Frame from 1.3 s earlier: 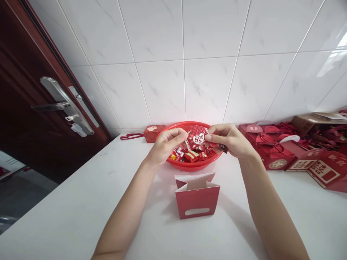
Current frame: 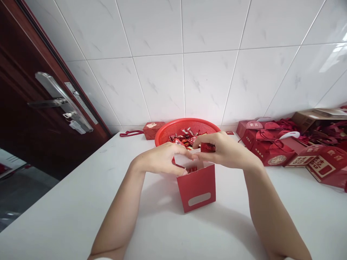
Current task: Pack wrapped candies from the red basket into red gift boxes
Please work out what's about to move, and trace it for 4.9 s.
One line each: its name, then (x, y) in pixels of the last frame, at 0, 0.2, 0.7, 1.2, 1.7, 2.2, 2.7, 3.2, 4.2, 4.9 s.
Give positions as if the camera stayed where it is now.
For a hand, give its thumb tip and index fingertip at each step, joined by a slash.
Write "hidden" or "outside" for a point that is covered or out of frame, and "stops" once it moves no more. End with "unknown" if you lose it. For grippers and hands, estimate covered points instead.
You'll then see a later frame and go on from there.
red gift bag with window: (197, 187) (197, 187) (198, 187) (201, 195) stops
dark red wrapped candy: (208, 147) (199, 152) hidden hidden hidden hidden hidden hidden hidden hidden
red candy packet with gold print: hidden hidden hidden hidden hidden hidden hidden (194, 156) (186, 128) (193, 131)
left hand: (186, 172)/(195, 163) (187, 173)/(194, 163) (187, 175)/(194, 165) (194, 187)/(203, 183) (192, 151)/(195, 152) (188, 153)/(190, 144) (187, 156)/(186, 160) (190, 159)/(187, 165) (191, 134)/(184, 133) (192, 130)/(186, 129)
right hand: (196, 153)/(197, 155) (197, 152)/(189, 155) (195, 160)/(186, 159) (206, 132)/(205, 134) (197, 144)/(198, 142) (199, 145)/(195, 142) (198, 155)/(193, 153) (199, 160)/(192, 157) (186, 136)/(189, 132) (197, 134)/(190, 126)

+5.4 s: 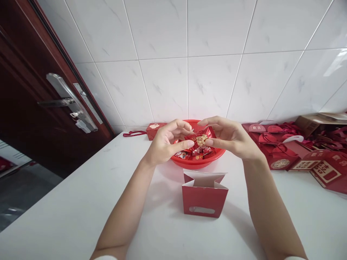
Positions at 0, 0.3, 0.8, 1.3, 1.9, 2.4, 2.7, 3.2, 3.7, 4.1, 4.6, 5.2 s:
red gift bag with window: (204, 196) (204, 196) (197, 177) (196, 178) (197, 177) (197, 175) (193, 171) (201, 157) (201, 158) (199, 158) (201, 159) (203, 154)
red candy packet with gold print: (201, 139) (225, 139) (200, 154) (196, 166) (193, 191) hidden hidden hidden hidden hidden hidden hidden
left hand: (196, 143)/(190, 134) (195, 186)/(201, 184) (192, 169)/(196, 161) (190, 170)/(198, 155) (191, 169)/(199, 156) (187, 169)/(200, 155) (188, 150)/(196, 135) (189, 136)/(189, 124) (192, 138)/(189, 123) (191, 138)/(189, 126) (190, 138)/(189, 136) (193, 133)/(174, 145)
right hand: (205, 141)/(200, 129) (226, 146)/(231, 134) (205, 157)/(196, 153) (203, 162)/(199, 174) (205, 154)/(198, 157) (207, 156)/(207, 150) (207, 155)/(206, 150) (210, 136)/(214, 139) (212, 134)/(214, 137) (219, 120)/(221, 143) (208, 134)/(208, 134) (213, 131)/(214, 132)

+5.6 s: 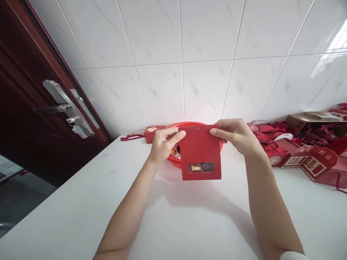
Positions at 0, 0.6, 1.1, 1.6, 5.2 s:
red gift bag with window: (201, 153) (268, 142) (316, 167) (320, 169) hidden
left hand: (188, 131)/(169, 143) (201, 147)/(200, 147) (203, 157)/(203, 157) (203, 157)/(203, 157) (105, 159)/(101, 151)
right hand: (209, 130)/(213, 138) (292, 124)/(295, 127) (335, 163)/(338, 160) (338, 159)/outside (227, 216)/(234, 228)

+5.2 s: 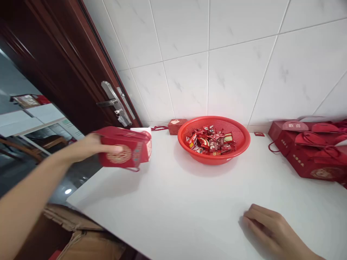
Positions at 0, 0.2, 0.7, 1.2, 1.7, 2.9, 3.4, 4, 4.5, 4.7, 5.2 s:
red gift box with cord handles: (118, 149) (150, 141) (165, 144) (160, 124) (220, 172) (212, 189) (219, 206) (211, 195) (208, 198) (201, 196) (203, 187)
small red gift box with white flaps: (143, 144) (161, 145) (174, 149) (165, 147) (165, 154) stops
left hand: (136, 142)/(134, 136) (157, 143)/(159, 135) (169, 145)/(171, 135) (165, 119)/(164, 119) (221, 188)/(222, 162) (209, 176)/(214, 166) (205, 174)/(203, 179) (202, 164)/(203, 168) (203, 176)/(204, 169) (192, 179)/(206, 168) (184, 187)/(199, 167)
right hand: (244, 218)/(251, 233) (245, 212)/(246, 224) (210, 179)/(211, 185) (202, 164)/(204, 169) (214, 164)/(217, 145) (229, 173)/(218, 176) (235, 174)/(221, 170) (235, 181)/(226, 178) (210, 184)/(221, 188) (208, 207)/(212, 188) (221, 197)/(219, 178)

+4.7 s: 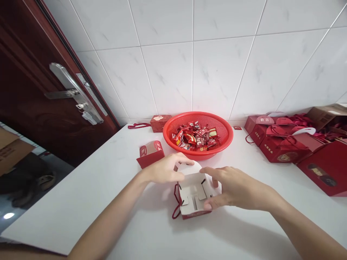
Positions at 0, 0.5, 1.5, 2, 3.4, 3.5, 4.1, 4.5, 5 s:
red gift box with cord handles: (193, 194) (194, 185) (196, 179) stops
left hand: (183, 179)/(195, 165) (175, 189)/(188, 165) (193, 148)/(196, 143) (192, 160)/(199, 140) (200, 119)/(198, 124) (205, 121)/(201, 128) (206, 133)/(203, 137) (207, 130)/(202, 136) (196, 121)/(197, 130)
right hand: (202, 205)/(203, 184) (212, 191)/(209, 173) (205, 132)/(207, 134) (202, 131)/(202, 133) (205, 125)/(206, 122) (205, 123)/(205, 120) (204, 124)/(207, 130) (205, 125)/(207, 128) (211, 120)/(216, 123)

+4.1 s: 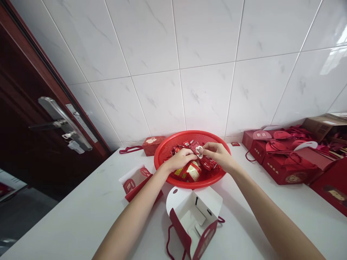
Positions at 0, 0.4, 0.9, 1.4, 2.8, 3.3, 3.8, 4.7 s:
dark red candy packet with white print: (201, 151) (202, 151) (208, 148) (212, 146) (211, 142) (215, 145) (214, 145) (211, 147)
red and cream patterned candy: hidden hidden hidden hidden hidden hidden (192, 149) (202, 148)
left hand: (201, 157)/(199, 162) (202, 155)/(198, 160) (190, 144)/(192, 154) (198, 156)/(197, 153) (208, 147)/(208, 149) (190, 164)/(200, 155) (196, 157)/(195, 155) (200, 153)/(208, 139)
right hand: (198, 148)/(202, 154) (199, 150)/(202, 152) (205, 144)/(211, 145) (208, 142)/(212, 142) (212, 138)/(215, 139) (214, 137)/(218, 140) (213, 136)/(217, 140) (206, 140)/(208, 141)

